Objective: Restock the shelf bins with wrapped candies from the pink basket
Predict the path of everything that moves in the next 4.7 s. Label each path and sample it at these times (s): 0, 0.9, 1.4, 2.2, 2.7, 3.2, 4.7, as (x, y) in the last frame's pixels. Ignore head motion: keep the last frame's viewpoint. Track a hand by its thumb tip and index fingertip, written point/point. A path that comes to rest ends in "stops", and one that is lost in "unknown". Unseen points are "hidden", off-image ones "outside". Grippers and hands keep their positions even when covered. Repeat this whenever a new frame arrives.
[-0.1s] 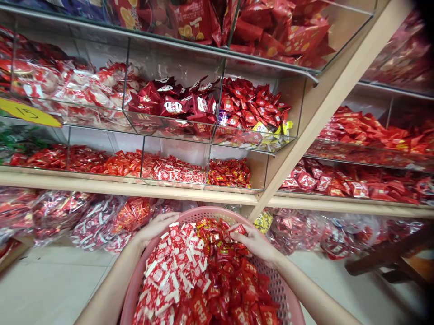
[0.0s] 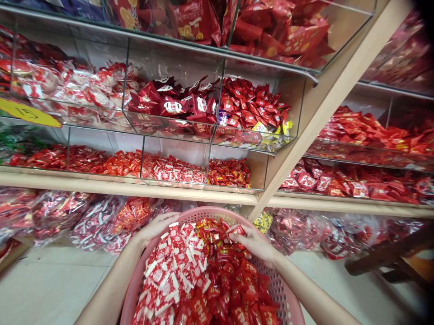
handful of red and gold candies: (237, 232) (234, 234) (235, 235) (238, 237) (228, 221) (233, 230) hidden

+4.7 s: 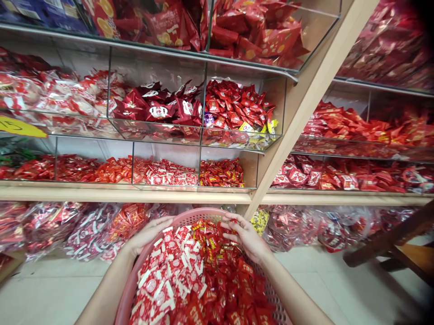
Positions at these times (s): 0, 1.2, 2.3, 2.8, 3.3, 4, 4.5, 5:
pink plastic basket of candies: (203, 277) (208, 269) (206, 272) (207, 274) (207, 274) (207, 272) (207, 279) (208, 281)
handful of red and gold candies: hidden hidden (209, 176) (222, 163) (229, 166) (231, 166) (230, 231) (231, 235)
right hand: (230, 222)/(227, 216) (202, 186)/(206, 166) (205, 182)/(207, 171) (219, 166)/(220, 162) (229, 162)/(232, 162) (235, 158)/(235, 161) (228, 226)/(227, 227) (227, 230)/(227, 233)

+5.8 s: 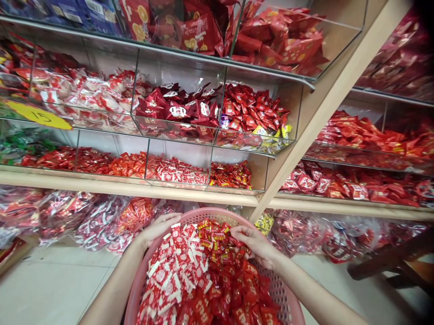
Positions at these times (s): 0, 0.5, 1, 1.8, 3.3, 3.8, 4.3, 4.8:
pink plastic basket of candies: (214, 277) (215, 277) (214, 277) (214, 277) (214, 270) (214, 273) (213, 271) (215, 266)
right hand: (233, 233)/(232, 233) (233, 217)/(234, 215) (237, 224)/(236, 223) (239, 235)/(238, 225) (228, 219)/(221, 210) (236, 221)/(230, 209) (217, 225)/(213, 207) (215, 178)/(223, 174)

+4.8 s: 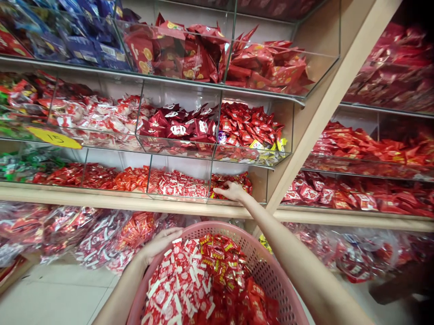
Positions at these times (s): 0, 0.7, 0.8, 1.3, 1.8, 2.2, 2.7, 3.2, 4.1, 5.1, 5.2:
pink plastic basket of candies: (218, 286) (216, 295) (217, 296) (216, 297) (215, 290) (214, 291) (216, 292) stops
handful of red and gold candies: hidden hidden hidden (226, 188) (237, 188) (238, 187) (239, 188) (236, 242) (242, 253) (227, 224) (228, 223)
right hand: (216, 190)/(224, 185) (218, 198)/(223, 187) (217, 198)/(223, 186) (220, 192)/(224, 187) (230, 181)/(233, 182) (234, 177)/(235, 181) (236, 179)/(236, 179) (228, 231)/(224, 235) (236, 239)/(232, 243) (221, 223)/(225, 217) (222, 223)/(225, 216)

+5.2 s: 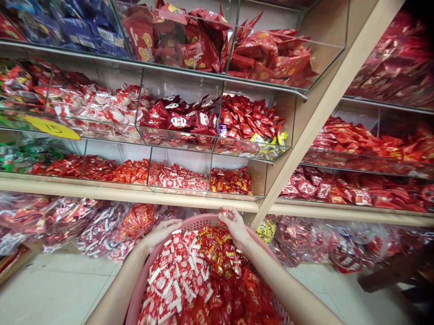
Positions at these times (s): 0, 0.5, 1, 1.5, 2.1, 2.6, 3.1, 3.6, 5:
handful of red and gold candies: (226, 215) (221, 225) hidden hidden hidden hidden hidden hidden hidden
handful of red and gold candies: hidden hidden hidden hidden hidden hidden hidden (223, 181) (216, 216)
right hand: (220, 215)/(223, 209) (218, 226)/(216, 218) (223, 223)/(220, 217) (230, 229)/(230, 216) (229, 180)/(227, 175) (212, 187)/(223, 174) (214, 191)/(221, 178) (220, 186)/(221, 177) (213, 214)/(214, 205)

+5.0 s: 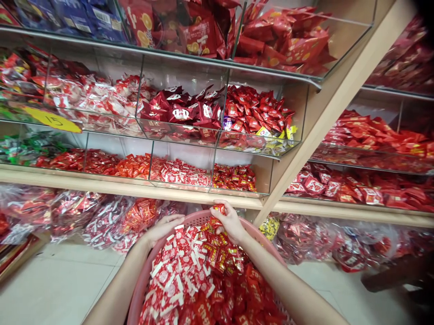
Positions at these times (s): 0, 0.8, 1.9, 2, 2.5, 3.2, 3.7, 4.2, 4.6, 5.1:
handful of red and gold candies: (218, 212) (222, 220) (226, 219) (226, 220) (226, 219) (228, 224) (229, 223) hidden hidden hidden
right hand: (215, 211)/(216, 201) (222, 210)/(225, 207) (223, 216)/(228, 206) (223, 217)/(227, 207) (221, 215)/(225, 206) (224, 221)/(227, 213) (225, 220)/(225, 213) (229, 218)/(224, 215) (231, 200)/(227, 200) (234, 175)/(248, 172)

